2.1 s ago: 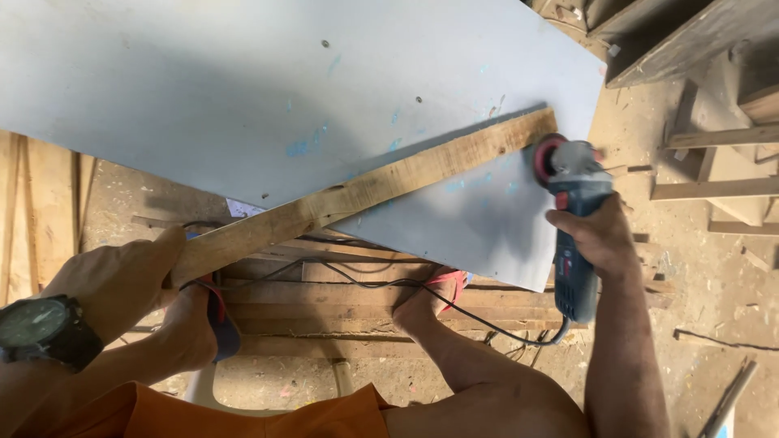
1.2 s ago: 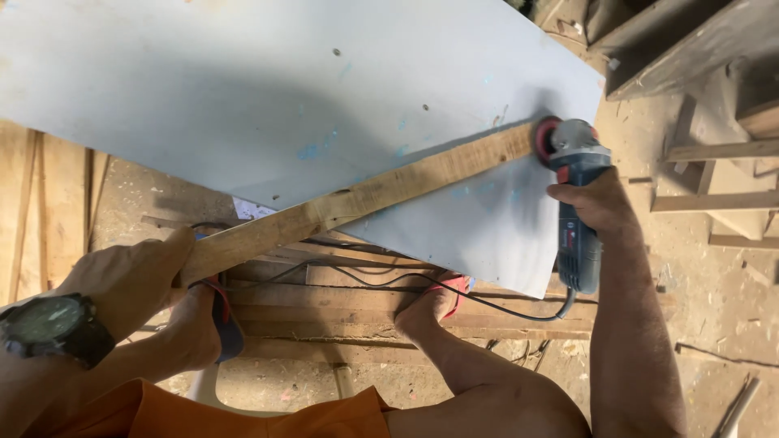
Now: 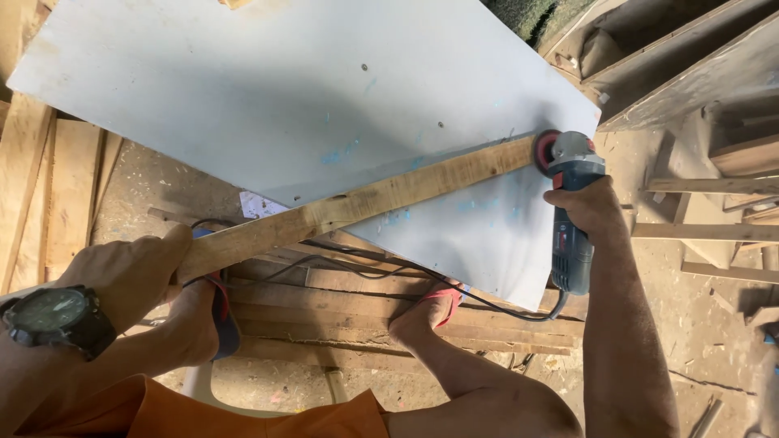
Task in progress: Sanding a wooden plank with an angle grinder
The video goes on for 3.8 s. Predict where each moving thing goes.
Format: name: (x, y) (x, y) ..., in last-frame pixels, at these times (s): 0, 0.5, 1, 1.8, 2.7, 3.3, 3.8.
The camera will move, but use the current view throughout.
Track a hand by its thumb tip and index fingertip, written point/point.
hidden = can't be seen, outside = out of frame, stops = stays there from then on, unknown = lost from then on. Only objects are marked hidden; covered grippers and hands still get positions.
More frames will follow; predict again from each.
long wooden plank: (282, 227) (284, 224) (282, 225) (283, 225) (267, 225) (268, 219) (276, 211)
blue angle grinder: (575, 203) (566, 217) (574, 215) (516, 227) (461, 228) (489, 216) (427, 255)
left hand: (171, 283)/(170, 262) (164, 269)/(167, 259) (177, 280)/(169, 256) (168, 273)/(167, 260) (203, 276)/(197, 259) (242, 239)/(219, 202) (257, 246)/(247, 203)
right hand: (546, 198)/(582, 187) (539, 213)/(568, 205) (547, 206)/(562, 206) (489, 231)/(525, 205) (428, 246)/(467, 209) (456, 226)/(504, 196) (392, 265)/(435, 227)

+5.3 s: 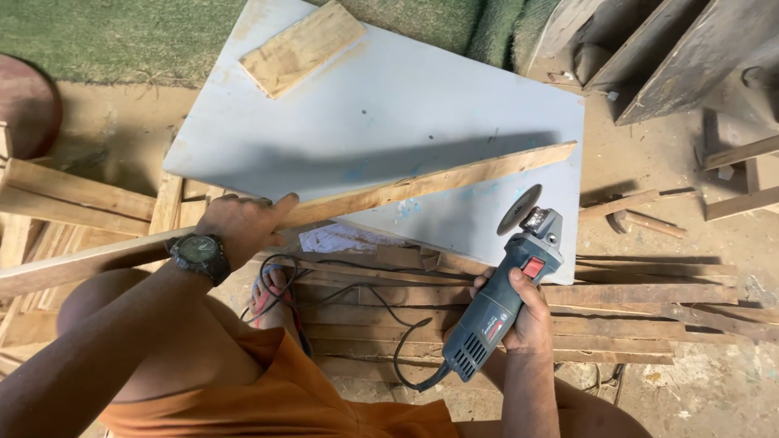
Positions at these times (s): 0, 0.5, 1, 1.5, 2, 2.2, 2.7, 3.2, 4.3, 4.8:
long wooden plank: (316, 209) (301, 234) (297, 239) (297, 248) stops
blue angle grinder: (511, 286) (451, 272) (397, 276) (478, 260) (542, 229) (572, 231) (511, 247) (395, 275) (552, 252) (459, 272)
left hand: (281, 246)/(292, 205) (276, 260)/(264, 250) (274, 262)/(257, 251) (257, 273)/(242, 256) (249, 279)/(227, 268) (242, 281)/(221, 271) (239, 272)/(240, 257) (223, 265)/(255, 233) (216, 266)/(243, 238) (207, 264)/(210, 264)
right hand: (515, 269)/(495, 267) (421, 277)/(462, 255) (377, 293)/(413, 269) (449, 269)/(491, 239) (516, 226)/(533, 211) (546, 221)/(559, 219) (483, 256)/(512, 226) (379, 298)/(409, 264) (522, 251)/(553, 218) (437, 281)/(471, 261)

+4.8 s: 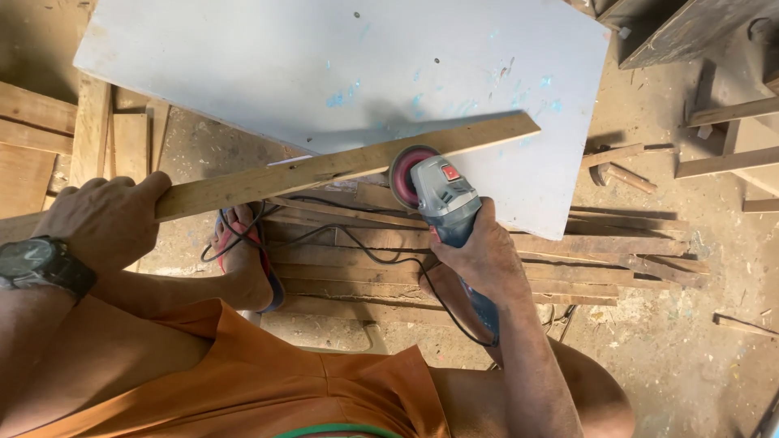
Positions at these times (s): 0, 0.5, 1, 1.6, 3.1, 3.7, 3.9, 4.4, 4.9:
long wooden plank: (262, 183) (264, 178) (267, 180) (263, 148) (270, 178) (276, 177) (278, 176) (274, 177) (237, 179)
blue angle grinder: (454, 227) (519, 207) (470, 216) (543, 223) (455, 222) (524, 201) (544, 189) (581, 170) (584, 181)
left hand: (151, 200)/(156, 200) (146, 203)/(155, 201) (149, 201)/(156, 203) (149, 177)/(152, 184) (154, 201)/(162, 203) (155, 200)/(161, 203) (157, 203)/(158, 201) (157, 198)/(156, 202) (175, 187)/(174, 183)
right hand: (430, 236)/(468, 215) (492, 212)/(530, 194) (447, 228)/(486, 204) (511, 227)/(545, 198) (433, 238)/(470, 209) (495, 204)/(535, 182) (515, 191)/(555, 173) (552, 164)/(567, 157) (556, 176)/(570, 171)

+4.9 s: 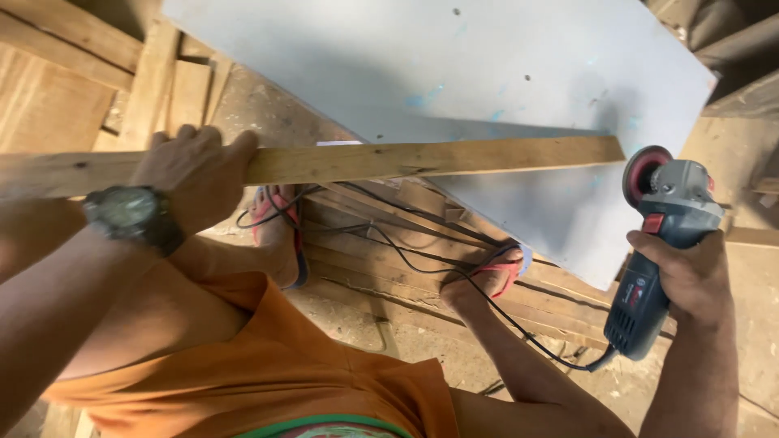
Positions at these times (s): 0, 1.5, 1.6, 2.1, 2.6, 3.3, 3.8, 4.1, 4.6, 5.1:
long wooden plank: (304, 164) (278, 146) (274, 143) (334, 143) (361, 152) (354, 169) (362, 171) (362, 172) (364, 171) (373, 173)
blue angle grinder: (663, 247) (500, 250) (530, 248) (568, 305) (546, 294) (452, 238) (556, 240) (604, 232) (670, 226) (578, 238)
left hand: (245, 162)/(243, 156) (311, 161)/(300, 163) (310, 156)/(302, 157) (303, 138)/(316, 126) (344, 176)/(329, 155) (334, 196)/(325, 186) (329, 198)/(315, 184) (327, 192)/(318, 180) (324, 190)/(313, 172) (316, 190)/(302, 179)
right hand: (632, 233)/(650, 232) (454, 258)/(514, 226) (484, 255)/(543, 230) (535, 299)/(565, 279) (521, 271)/(554, 261) (423, 249)/(475, 219) (517, 237)/(571, 225) (566, 220)/(608, 213) (640, 212)/(654, 208) (548, 241)/(593, 223)

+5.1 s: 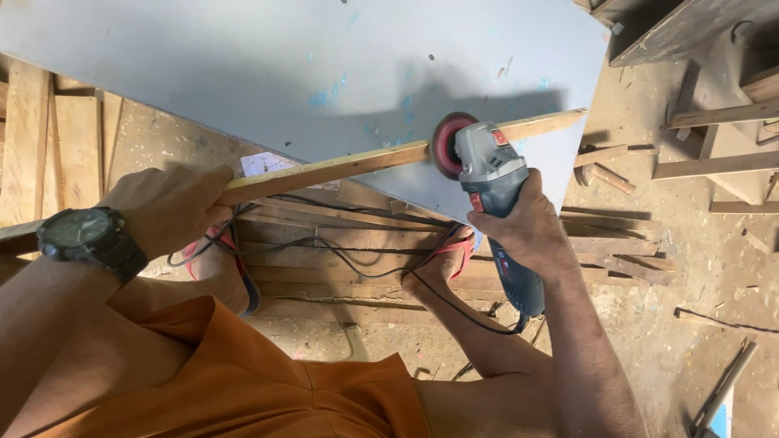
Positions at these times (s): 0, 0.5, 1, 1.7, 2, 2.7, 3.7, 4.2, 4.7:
long wooden plank: (286, 180) (283, 180) (274, 175) (266, 175) (266, 173) (273, 173) (246, 98) hidden hidden
blue angle grinder: (499, 207) (595, 178) (595, 182) (434, 218) (410, 227) (556, 202) (653, 254) (656, 313) (653, 325)
left hand: (226, 210)/(207, 202) (225, 211)/(213, 198) (200, 199)/(212, 188) (217, 193)/(222, 179) (213, 188)/(216, 172) (216, 192)/(220, 156) (196, 126)/(179, 98) unknown
right hand: (470, 216)/(512, 189) (568, 168)/(581, 156) (572, 170)/(585, 153) (396, 244)/(439, 199) (385, 253)/(423, 202) (525, 206)/(549, 174) (665, 223)/(643, 227) (697, 318)/(666, 263) (689, 336)/(656, 275)

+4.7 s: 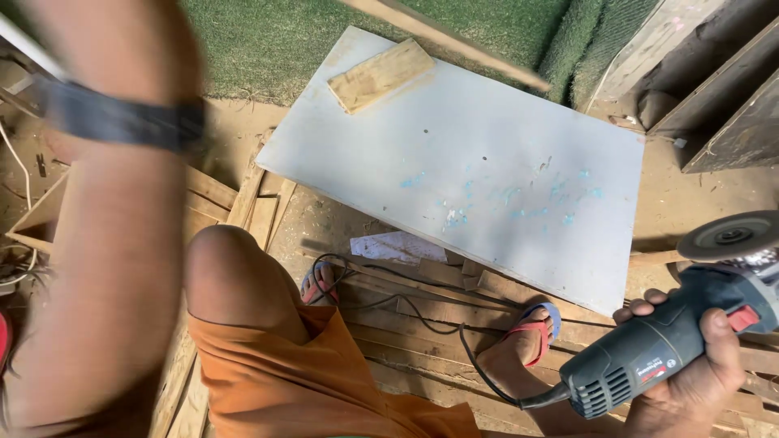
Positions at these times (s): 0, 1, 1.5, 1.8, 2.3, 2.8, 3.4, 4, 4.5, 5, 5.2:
long wooden plank: hidden (375, 239) (339, 204) (377, 192) (428, 210) (423, 213) (463, 209) (491, 191) (502, 186) (494, 190) (496, 190)
blue angle grinder: (688, 322) (647, 322) (677, 323) (647, 300) (586, 270) (575, 288) (543, 277) (484, 268) (503, 252) (483, 268) (514, 258)
right hand: (711, 317)/(685, 283) (669, 311)/(633, 295) (723, 321)/(677, 279) (675, 292)/(645, 267) (588, 254)/(579, 240) (587, 256)/(564, 260) (530, 263)/(542, 253) (454, 277)/(496, 254) (475, 262)/(514, 237) (458, 278)/(496, 252) (485, 266)/(526, 246)

